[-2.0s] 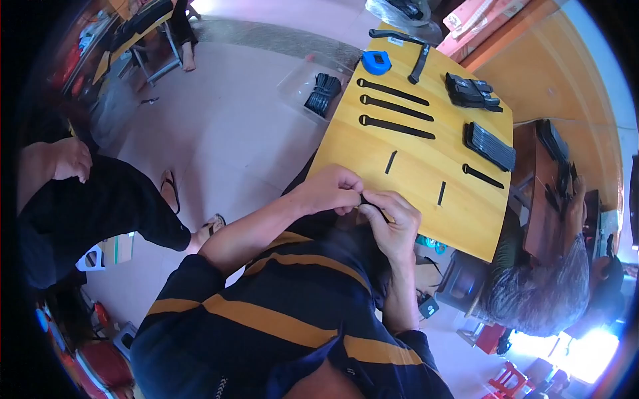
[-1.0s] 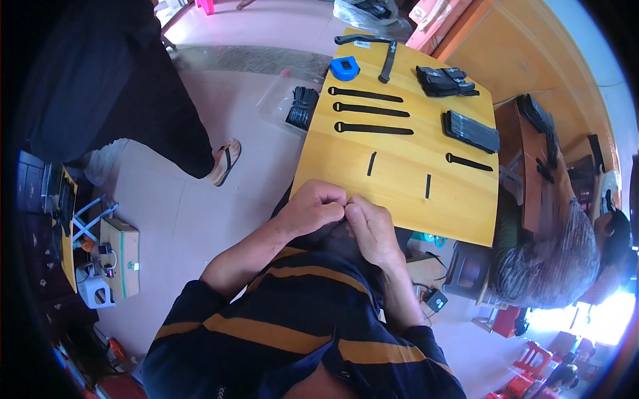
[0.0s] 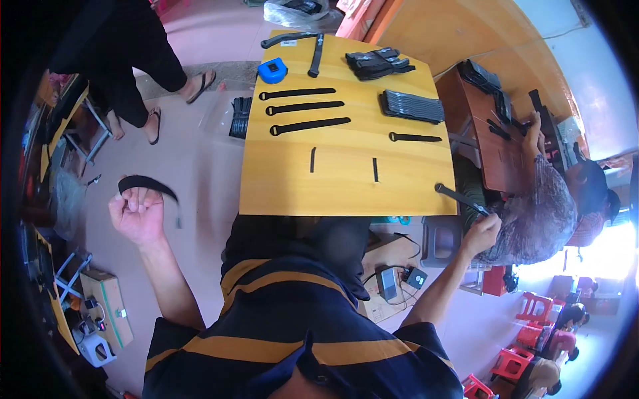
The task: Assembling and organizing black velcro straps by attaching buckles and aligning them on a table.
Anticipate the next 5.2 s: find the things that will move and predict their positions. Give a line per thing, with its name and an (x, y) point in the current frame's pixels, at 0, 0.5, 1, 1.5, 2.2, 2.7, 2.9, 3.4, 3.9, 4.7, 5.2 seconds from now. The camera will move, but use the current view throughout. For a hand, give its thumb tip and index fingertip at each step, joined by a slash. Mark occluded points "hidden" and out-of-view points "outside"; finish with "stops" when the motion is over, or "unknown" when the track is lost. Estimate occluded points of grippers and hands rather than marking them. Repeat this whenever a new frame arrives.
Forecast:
black velcro strap with buckle: (152, 184) (179, 185) (261, 187) (329, 196) (343, 175) (345, 161) (344, 161) (344, 152) stops
black velcro strap with buckle: (462, 199) (437, 186) (434, 188) (428, 187) stops
left hand: (118, 197)/(123, 197) (141, 194)/(148, 200) (234, 181)/(242, 186) (312, 197)/(315, 180) (301, 175)/(302, 184) (299, 156)/(304, 160) (297, 152)/(304, 150) (303, 145)/(304, 145) (304, 142)/(300, 148) stops
right hand: (496, 215)/(486, 219) (417, 194)/(422, 195) (407, 194)/(409, 190) (331, 189)/(329, 184) (387, 172)/(385, 169) (390, 170)/(385, 167) (391, 170)/(385, 164) (386, 160)/(385, 159) (383, 157)/(383, 165) stops

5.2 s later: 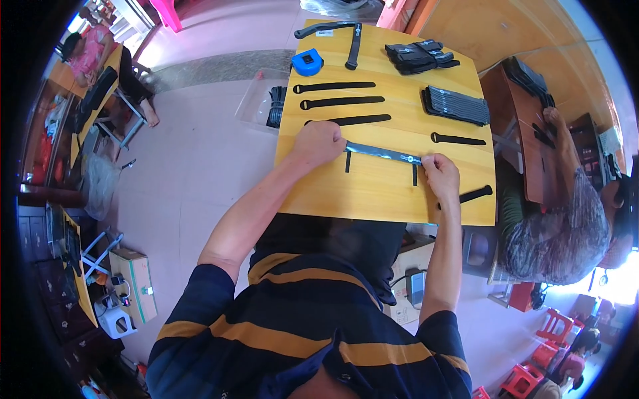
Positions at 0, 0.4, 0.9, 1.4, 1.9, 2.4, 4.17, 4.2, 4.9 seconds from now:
black velcro strap with buckle: (382, 154) (382, 153) (381, 152) (381, 154) (378, 155) (364, 156) stops
left hand: (341, 142)/(335, 146) (340, 142)/(334, 145) (340, 141)/(334, 145) (340, 140)/(332, 143) (340, 140)/(329, 142) (382, 121)/(391, 107) (365, 127)/(380, 111) (366, 127)/(380, 110) (361, 123)/(366, 115)
right hand: (424, 158)/(425, 165) (422, 156)/(426, 164) (422, 154)/(426, 161) (421, 155)/(427, 160) (421, 155)/(428, 161) (405, 132)/(412, 120) (387, 120)/(391, 107) (379, 118)/(383, 106) (420, 130)/(419, 110)

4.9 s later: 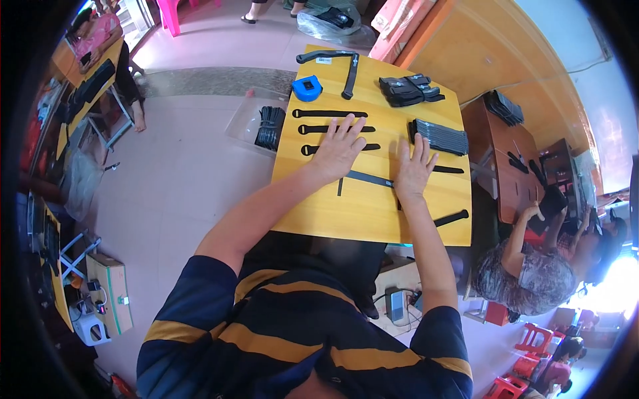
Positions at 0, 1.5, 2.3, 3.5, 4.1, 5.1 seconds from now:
black velcro strap with buckle: (313, 150) (334, 158) (314, 138) (379, 200) (374, 178) (372, 171)
left hand: (351, 150)/(357, 143) (306, 154)/(307, 151) (284, 151)/(284, 143) (328, 199)/(324, 206) (331, 182)/(324, 188) (332, 179)/(324, 186)
right hand: (404, 159)/(405, 141) (378, 183)/(381, 166) (347, 183)/(344, 173) (412, 203)/(410, 201) (410, 198)/(406, 202) (407, 196)/(404, 203)

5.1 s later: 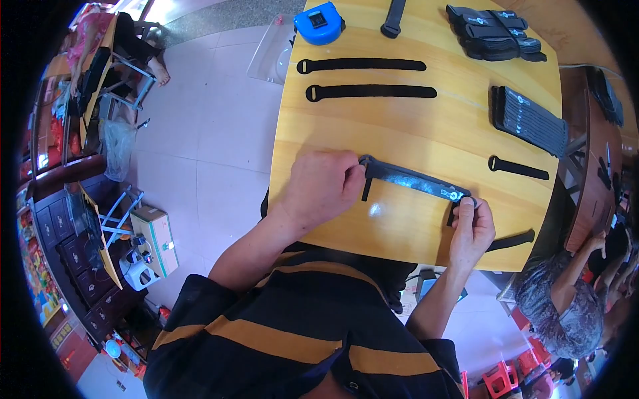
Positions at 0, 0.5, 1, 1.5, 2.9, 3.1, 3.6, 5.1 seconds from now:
left hand: (360, 167)/(349, 175) (361, 167)/(348, 175) (360, 166)/(349, 174) (360, 161)/(349, 166) (398, 123)/(401, 108) (395, 121)/(400, 108) (391, 125)/(397, 116) (341, 116)/(337, 88)
right hand: (468, 198)/(461, 206) (466, 197)/(460, 206) (466, 195)/(460, 203) (464, 190)/(462, 196) (406, 110)/(419, 79) (407, 114)/(419, 83) (463, 138)/(472, 112) (481, 145)/(490, 125)

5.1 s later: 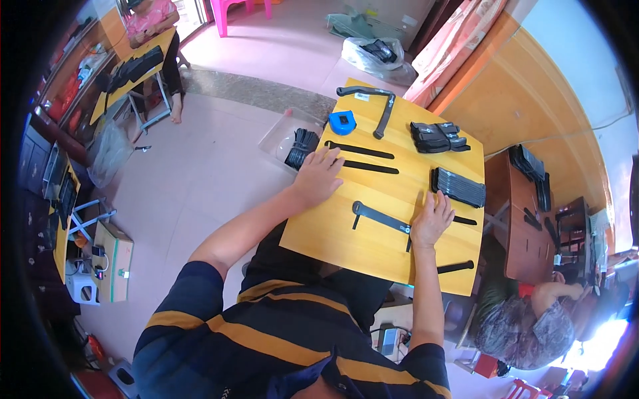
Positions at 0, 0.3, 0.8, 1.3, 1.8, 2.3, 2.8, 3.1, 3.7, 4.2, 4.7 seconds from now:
black velcro strap with buckle: (364, 167) (346, 184) (327, 186) (346, 215) (389, 232) (391, 236) (390, 226) (389, 221) (390, 217) stops
left hand: (341, 181)/(343, 162) (321, 193)/(320, 180) (301, 184)/(299, 175) (337, 224)/(339, 220) (342, 224)/(341, 226) (345, 220)/(341, 225) (346, 213)/(339, 217) stops
right hand: (425, 208)/(430, 193) (428, 207)/(433, 192) (403, 206)/(407, 191) (356, 211)/(339, 219) (368, 226)/(358, 223) (421, 240)/(413, 238) stops

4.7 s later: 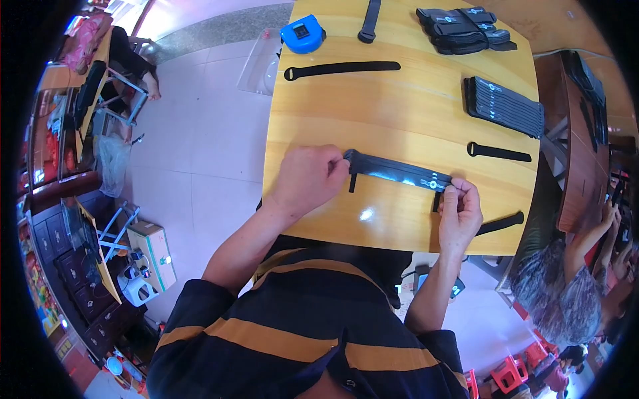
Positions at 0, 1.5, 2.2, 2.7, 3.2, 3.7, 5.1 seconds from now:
black velcro strap with buckle: (397, 175) (400, 180) (398, 183) (386, 202) stops
left hand: (344, 162)/(336, 168) (344, 158)/(336, 163) (349, 155)/(338, 158) (374, 128)/(376, 119) (385, 127)/(393, 119) (387, 128)/(392, 120) (353, 84)/(348, 65)
right hand: (450, 187)/(451, 184) (450, 181)/(453, 179) (453, 183)/(465, 171) (406, 127)/(414, 102) (413, 129)/(419, 108) (463, 144)/(469, 126) (458, 162)/(468, 141)

